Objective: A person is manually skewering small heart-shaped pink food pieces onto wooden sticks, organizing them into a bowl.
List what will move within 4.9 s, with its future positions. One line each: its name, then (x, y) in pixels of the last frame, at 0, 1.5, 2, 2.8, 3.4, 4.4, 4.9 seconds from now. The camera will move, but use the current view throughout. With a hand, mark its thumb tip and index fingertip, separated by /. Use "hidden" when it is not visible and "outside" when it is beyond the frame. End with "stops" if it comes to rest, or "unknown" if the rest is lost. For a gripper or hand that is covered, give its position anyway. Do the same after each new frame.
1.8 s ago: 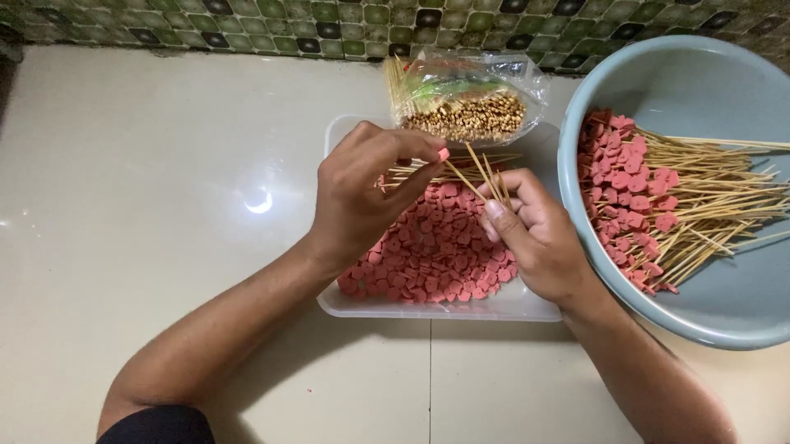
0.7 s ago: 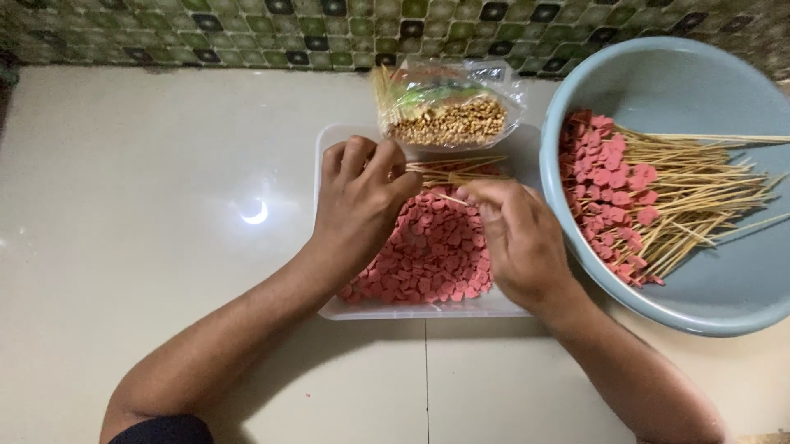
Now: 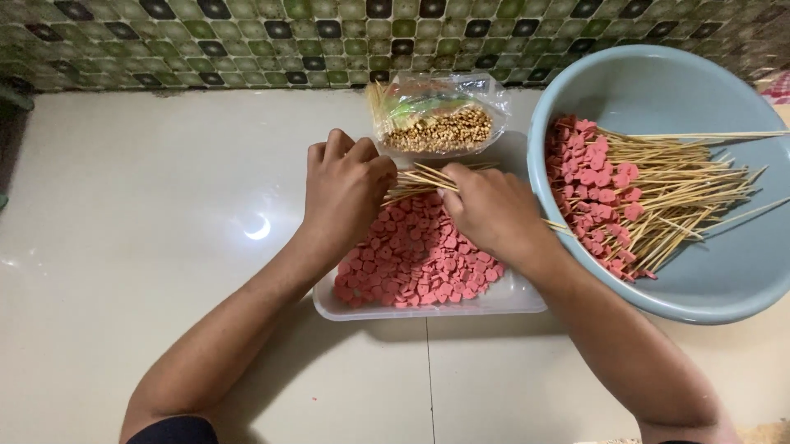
bunch of bare wooden skewers: (452, 184) (456, 186) (448, 205) (467, 187) stops
pink heart-shaped piece: hidden hidden hidden (443, 232) (432, 183) (428, 174) (426, 173)
left hand: (388, 180)/(386, 179) (414, 246)/(417, 247) (409, 251)/(419, 247) (434, 245)/(443, 223) (429, 192)/(435, 173) (426, 183)/(433, 167) (425, 186)/(431, 167)
right hand: (448, 200)/(449, 198) (457, 203)/(433, 197) (460, 219)/(434, 216) (475, 203)/(455, 194) (471, 209)/(467, 194) (469, 208)/(470, 197) (470, 208)/(465, 202)

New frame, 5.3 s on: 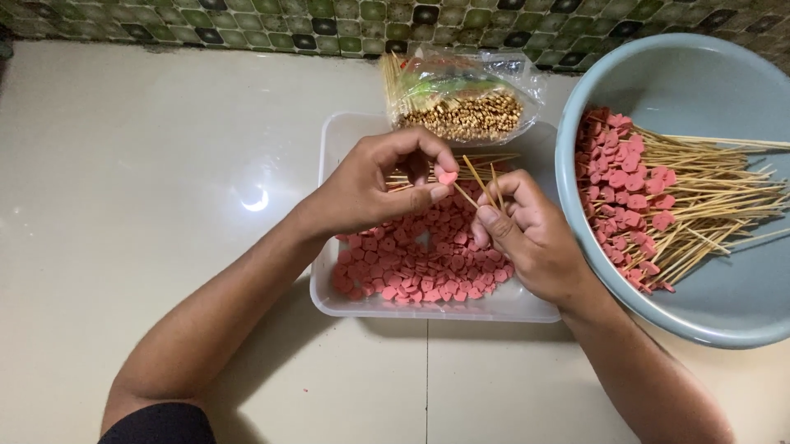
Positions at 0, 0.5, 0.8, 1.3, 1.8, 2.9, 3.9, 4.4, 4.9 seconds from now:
bunch of bare wooden skewers: (489, 194) (489, 193) (490, 191) (494, 187) (495, 207) (459, 185) (450, 208) (453, 212) (457, 210)
wooden skewer: (470, 200) (470, 198) (471, 198) (474, 207) (463, 220) hidden hidden hidden hidden
left hand: (448, 190)/(454, 168) (444, 178)/(451, 165) (445, 175)/(450, 169) (464, 177)/(461, 182) (420, 200)/(427, 189) (392, 168)/(395, 162) (410, 224)/(423, 211) (409, 227)/(419, 220) (410, 229)/(424, 226)
right hand: (486, 210)/(479, 202) (484, 208)/(477, 201) (486, 206)/(478, 201) (484, 209)/(481, 213) (492, 207)/(473, 192) (464, 203)/(459, 198) (468, 220)/(438, 214) (471, 227)/(445, 222) (473, 224)/(446, 219)

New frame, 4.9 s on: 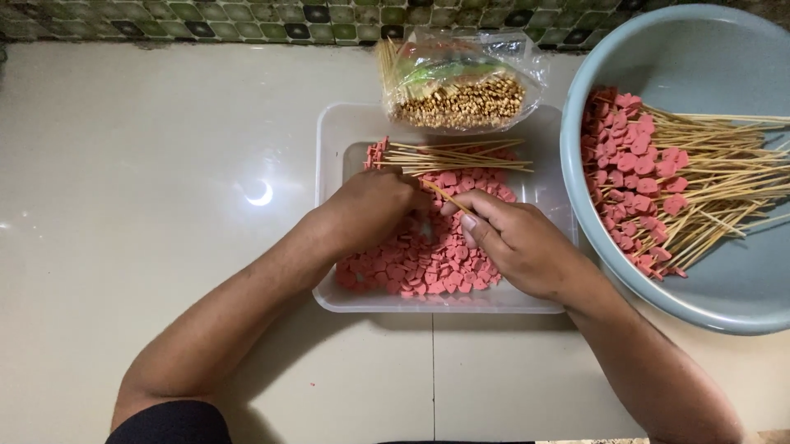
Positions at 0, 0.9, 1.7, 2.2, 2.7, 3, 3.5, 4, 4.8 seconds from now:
bunch of bare wooden skewers: (457, 203) (477, 179) (490, 174) (489, 175) (490, 174) (488, 177) (489, 177) (486, 180) (496, 192)
wooden skewer: hidden (474, 179) (478, 178) (479, 179) (483, 181) (480, 184) (482, 184) (479, 190) (467, 163)
pink heart-shaped piece: hidden (448, 191) (451, 149) (455, 152) (461, 156) (458, 158) (461, 161) (461, 172) (422, 143)
left hand: (411, 223)/(425, 219) (437, 200)/(449, 189) (449, 152)/(456, 142) (453, 155)/(455, 144) (457, 163)/(462, 150) (452, 164)/(456, 153) (448, 155)/(462, 152) (456, 169)/(467, 164) (414, 139)/(420, 142)
right hand: (474, 217)/(446, 212) (490, 200)/(475, 185) (493, 199)/(487, 184) (494, 199)/(486, 184) (495, 199)/(488, 182) (494, 200)/(486, 185) (495, 201)/(488, 184) (492, 203)/(482, 188) (489, 190)/(490, 167)

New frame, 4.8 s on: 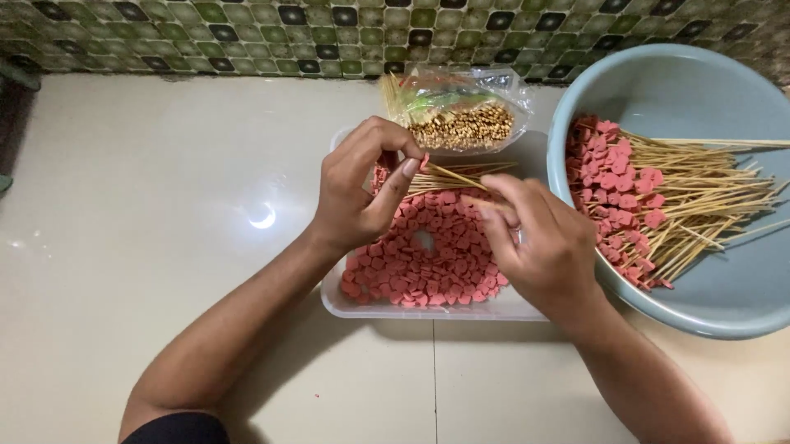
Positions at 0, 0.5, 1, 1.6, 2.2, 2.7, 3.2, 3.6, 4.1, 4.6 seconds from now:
bunch of bare wooden skewers: (489, 205) (478, 202) (472, 193) (481, 199) (486, 197) (488, 187) (481, 202) (465, 205) (485, 206) (482, 206)
left hand: (417, 158)/(421, 161) (431, 189)/(440, 170) (406, 195)/(412, 182) (397, 196)/(404, 188) (410, 227)/(421, 196) (397, 179)/(397, 177) (377, 204)/(393, 180) (410, 250)/(422, 235) stops
right hand: (483, 204)/(483, 183) (478, 204)/(470, 192) (461, 197)/(461, 196) (465, 216)/(452, 205) (465, 209)/(456, 206) (446, 195)/(450, 186) (451, 205)/(433, 201) (470, 218)/(450, 218) (483, 203)/(464, 213) (481, 206)/(464, 218)

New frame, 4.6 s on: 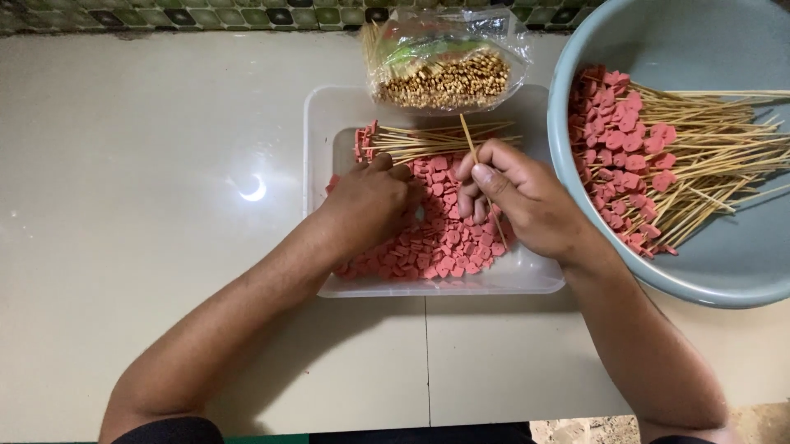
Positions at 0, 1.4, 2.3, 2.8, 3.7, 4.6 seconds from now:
bunch of bare wooden skewers: (478, 166) (462, 182) (465, 191) (467, 195) (512, 148) hidden
bundle of pink-tipped skewers: (422, 141) (422, 141) (422, 141) (422, 141) (422, 141) (412, 127)
left hand: (401, 216)/(409, 201) (445, 160)/(442, 141) (439, 161)/(447, 153) (445, 162)/(449, 145) (390, 136)/(396, 135) (382, 140)/(391, 141)
right hand: (477, 166)/(459, 181) (465, 184)/(450, 194) (461, 181)/(458, 200) (460, 180)/(453, 196) (428, 148)/(427, 154) (438, 156)/(438, 155)

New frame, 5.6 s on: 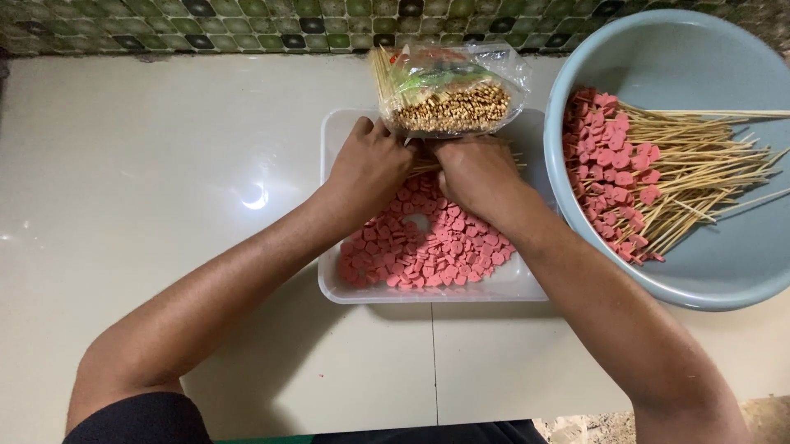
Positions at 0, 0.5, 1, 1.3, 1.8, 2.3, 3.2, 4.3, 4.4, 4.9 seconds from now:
bundle of pink-tipped skewers: (425, 160) (424, 163) (428, 158) (417, 167) (430, 178) (609, 198) (704, 131) (656, 141) stops
left hand: (389, 162)/(401, 156) (396, 161)/(406, 154) (396, 165)/(405, 150) (386, 171)/(392, 155) (391, 182)/(386, 170) (559, 198)/(562, 192) (661, 158)/(662, 145) (690, 185)/(710, 122) (688, 187)/(711, 122) (551, 202)/(575, 136)
right hand: (444, 174)/(448, 171) (439, 181)/(451, 178) (443, 169)/(457, 169) (440, 178)/(437, 167) (456, 187)/(451, 168) (646, 217)/(630, 200) (758, 150)/(738, 154) (721, 163)/(716, 140) (716, 163)/(717, 136) (578, 181)/(575, 149)

